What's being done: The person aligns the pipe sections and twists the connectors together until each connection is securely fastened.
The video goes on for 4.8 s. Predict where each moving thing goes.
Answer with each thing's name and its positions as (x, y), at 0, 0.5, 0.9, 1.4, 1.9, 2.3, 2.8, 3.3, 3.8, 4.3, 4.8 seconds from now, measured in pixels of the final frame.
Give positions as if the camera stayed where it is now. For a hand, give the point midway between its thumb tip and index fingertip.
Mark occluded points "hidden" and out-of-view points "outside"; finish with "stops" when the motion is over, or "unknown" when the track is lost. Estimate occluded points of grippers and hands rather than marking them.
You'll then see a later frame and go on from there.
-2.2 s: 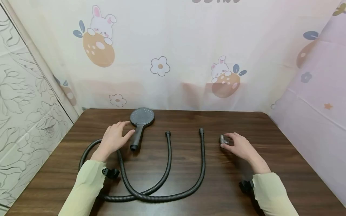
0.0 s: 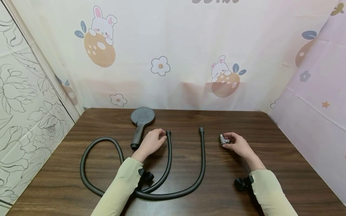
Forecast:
small chrome angle valve: (224, 140) (224, 140) (224, 141) (223, 140) (223, 140) (222, 138) (220, 138) (219, 136) (217, 136) (214, 134) (207, 133)
left hand: (171, 136) (171, 135) (172, 135) (175, 136) (173, 137) (174, 135) (175, 133) (178, 133) (180, 132) stops
right hand: (229, 140) (230, 140) (229, 140) (229, 139) (229, 137) (229, 136) (227, 134) (227, 132) (223, 133) (219, 131) (213, 129)

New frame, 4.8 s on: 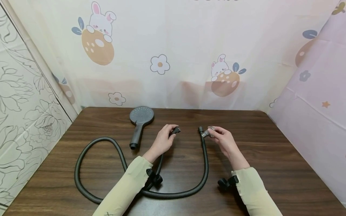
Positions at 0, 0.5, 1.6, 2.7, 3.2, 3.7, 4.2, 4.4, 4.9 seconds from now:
small chrome angle valve: (208, 133) (204, 130) (197, 128) (192, 125) (190, 124) (189, 124) stops
right hand: (214, 129) (210, 126) (203, 124) (201, 121) (199, 121) stops

